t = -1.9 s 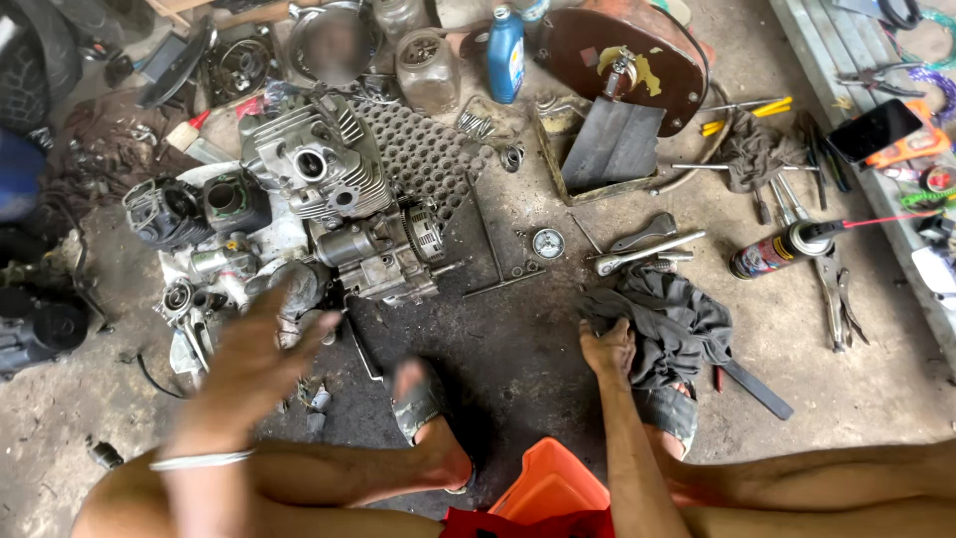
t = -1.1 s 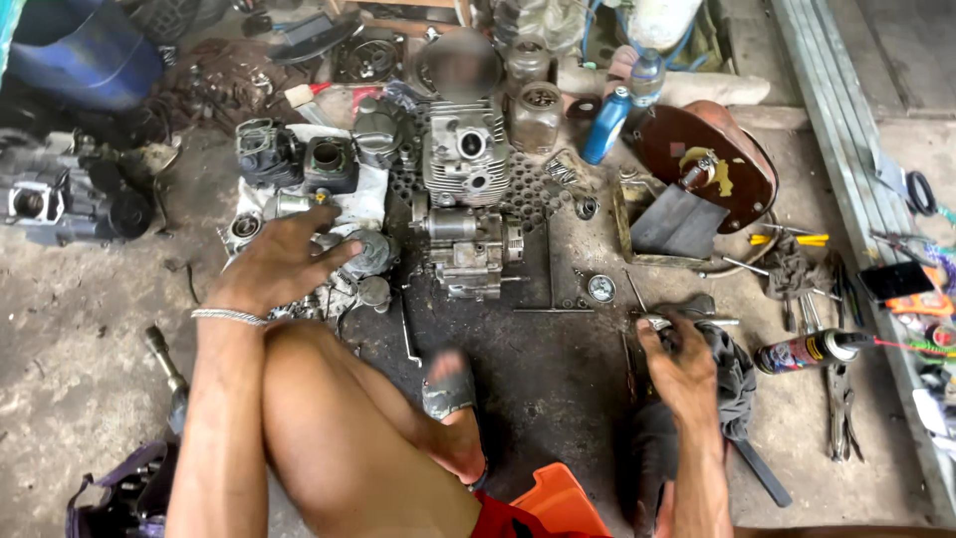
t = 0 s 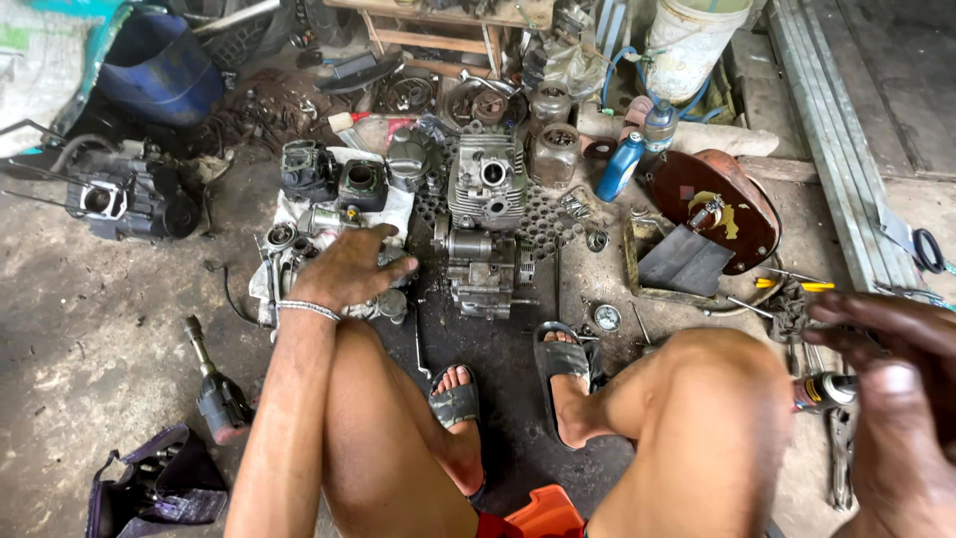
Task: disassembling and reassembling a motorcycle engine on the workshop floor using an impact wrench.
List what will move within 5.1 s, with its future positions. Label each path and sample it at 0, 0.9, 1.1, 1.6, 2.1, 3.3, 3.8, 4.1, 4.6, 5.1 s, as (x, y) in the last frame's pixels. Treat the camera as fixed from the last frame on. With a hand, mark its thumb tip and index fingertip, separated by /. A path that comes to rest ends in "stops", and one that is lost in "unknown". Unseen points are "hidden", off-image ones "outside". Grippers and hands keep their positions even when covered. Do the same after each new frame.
motorcycle engine with finned cylinder head: (487, 221) (489, 229) (496, 239) (496, 239) (497, 239) (503, 249) stops
left hand: (416, 262)/(395, 234) (462, 191)/(458, 185) (500, 184)/(496, 183) (502, 180)/(496, 186) (498, 175)/(497, 181) (439, 208)/(442, 199) (438, 211)/(443, 212) (441, 215)/(448, 216) (453, 226)/(449, 207) (449, 204)/(451, 204)
right hand: (897, 376)/(861, 305) (502, 131)/(502, 127) (486, 128)/(494, 144) (487, 125)/(499, 137) (489, 133)/(496, 139) (485, 126)/(495, 136) (483, 124)/(494, 135) (482, 125)/(494, 136) (484, 126)/(495, 139) (478, 122)/(485, 126)

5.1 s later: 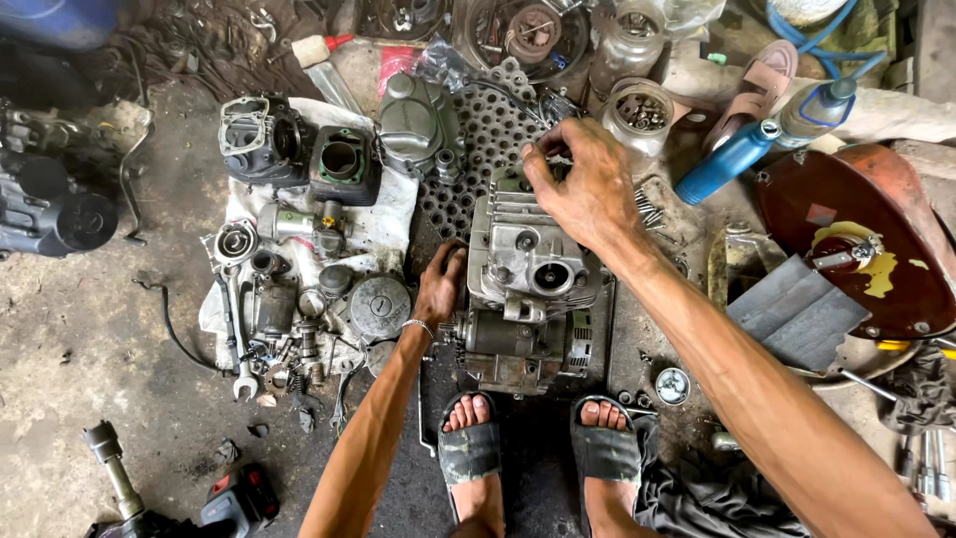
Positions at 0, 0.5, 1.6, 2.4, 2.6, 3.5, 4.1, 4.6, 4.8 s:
left hand: (468, 253)/(471, 241) (462, 265)/(471, 257) (454, 257)/(466, 247) (458, 258)/(462, 231) (454, 226)/(477, 252) (444, 331)/(450, 349) (448, 340)/(446, 348) (450, 343)/(452, 335) (451, 342)/(450, 339)

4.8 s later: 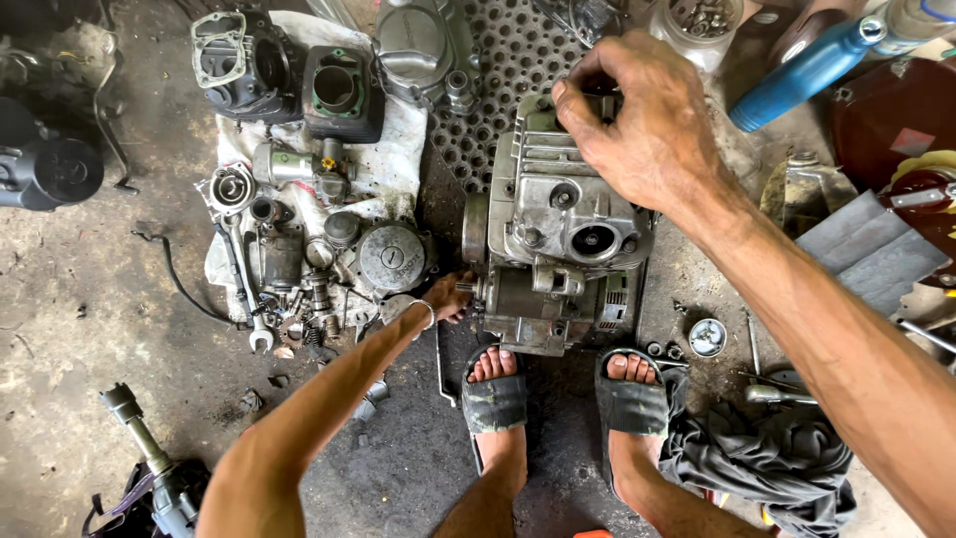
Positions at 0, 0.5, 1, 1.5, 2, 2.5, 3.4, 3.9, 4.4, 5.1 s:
left hand: (468, 293)/(467, 289) (459, 299)/(466, 296) (454, 309)/(467, 279) (464, 232)/(466, 185) (483, 185)/(487, 214) (466, 206)/(469, 180) (458, 290)/(465, 307) (466, 303)/(471, 268) (462, 312)/(467, 272) (473, 245)/(463, 196)

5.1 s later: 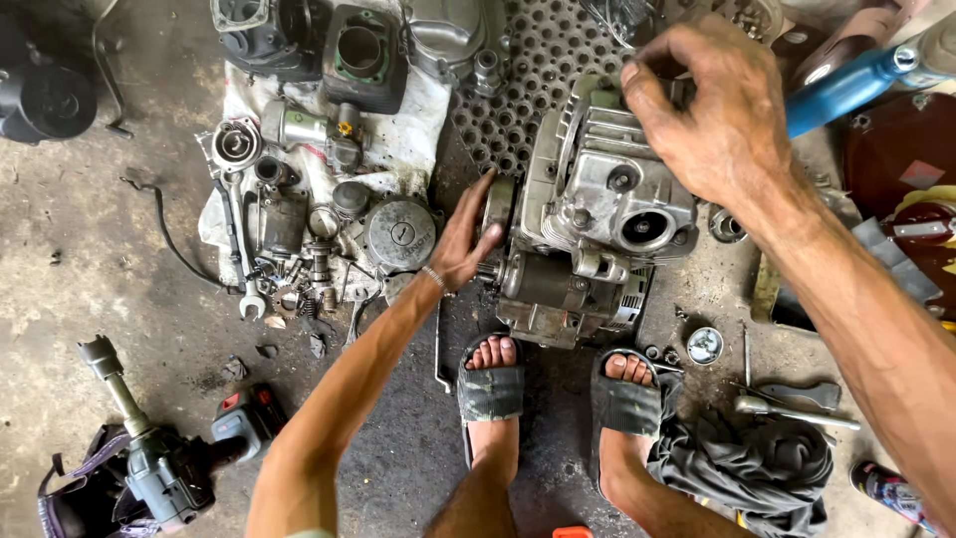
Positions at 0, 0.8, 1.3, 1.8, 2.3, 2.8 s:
left hand: (496, 222)/(489, 172) (497, 222)/(498, 171) (501, 168)/(505, 177) (507, 205)/(510, 169) (510, 162)/(492, 207) (467, 206)/(468, 168)

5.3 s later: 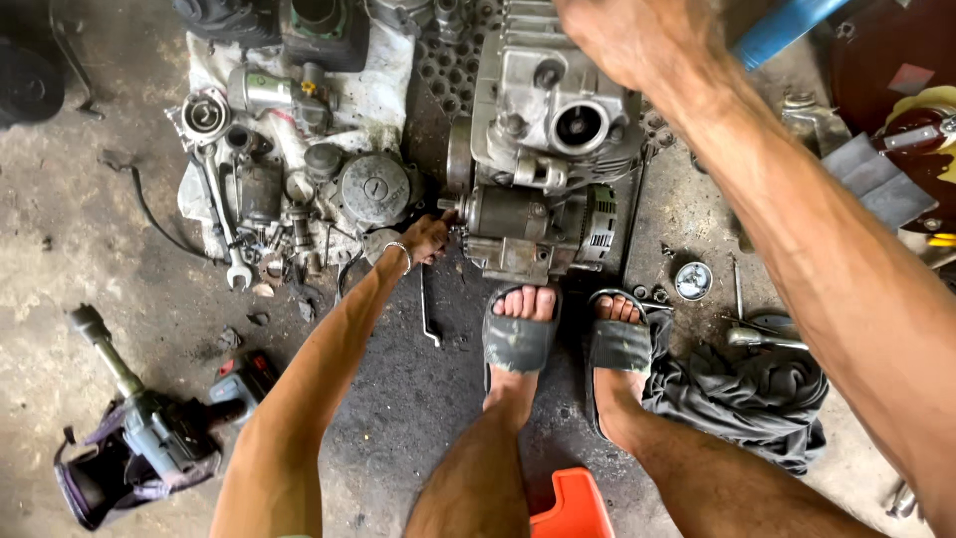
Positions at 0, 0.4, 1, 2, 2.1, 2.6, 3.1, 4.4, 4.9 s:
motorcycle engine with finned cylinder head: (545, 142) (553, 144) (567, 136) (553, 144) (557, 140) (562, 147) (567, 139) (570, 158) (573, 150)
left hand: (454, 218)/(453, 236) (452, 217)/(461, 218) (460, 202)/(456, 236) (442, 168)/(445, 139) (465, 163)/(459, 108) (462, 120)/(476, 110) (464, 116)/(474, 113) (466, 236)/(476, 235) (464, 225)/(469, 226)

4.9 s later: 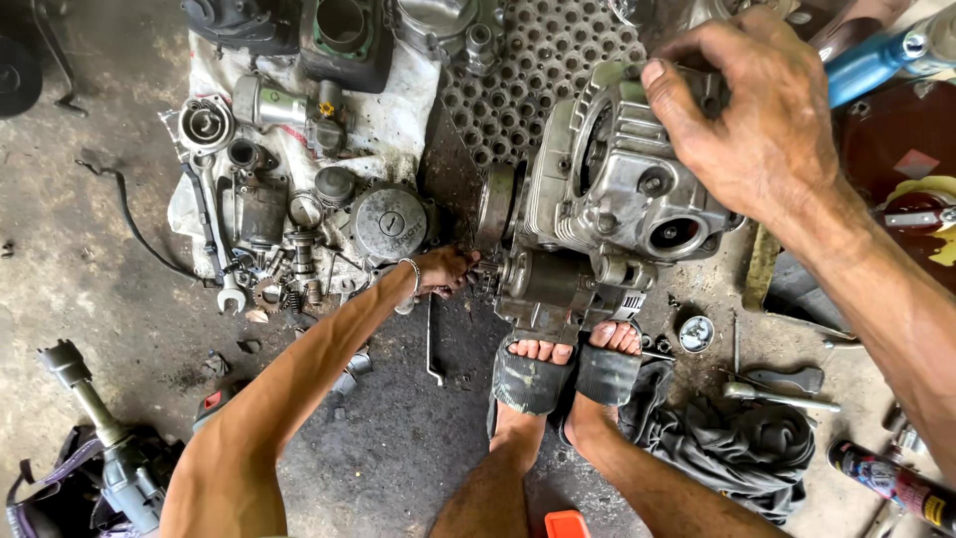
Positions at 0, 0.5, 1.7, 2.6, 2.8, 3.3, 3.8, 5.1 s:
left hand: (475, 262)/(477, 260) (463, 229)/(463, 200) (485, 287)/(481, 289) (468, 260)/(477, 245) (472, 215)/(470, 173) (492, 176)/(503, 166) (507, 215)/(496, 157) (501, 160)/(499, 175)
right hand: (653, 74)/(666, 70) (634, 76)/(649, 66) (646, 79)/(647, 79) (645, 74)/(649, 76) (640, 79)/(648, 81) (633, 78)/(647, 83) (649, 67)/(659, 70) (671, 49)/(681, 58)

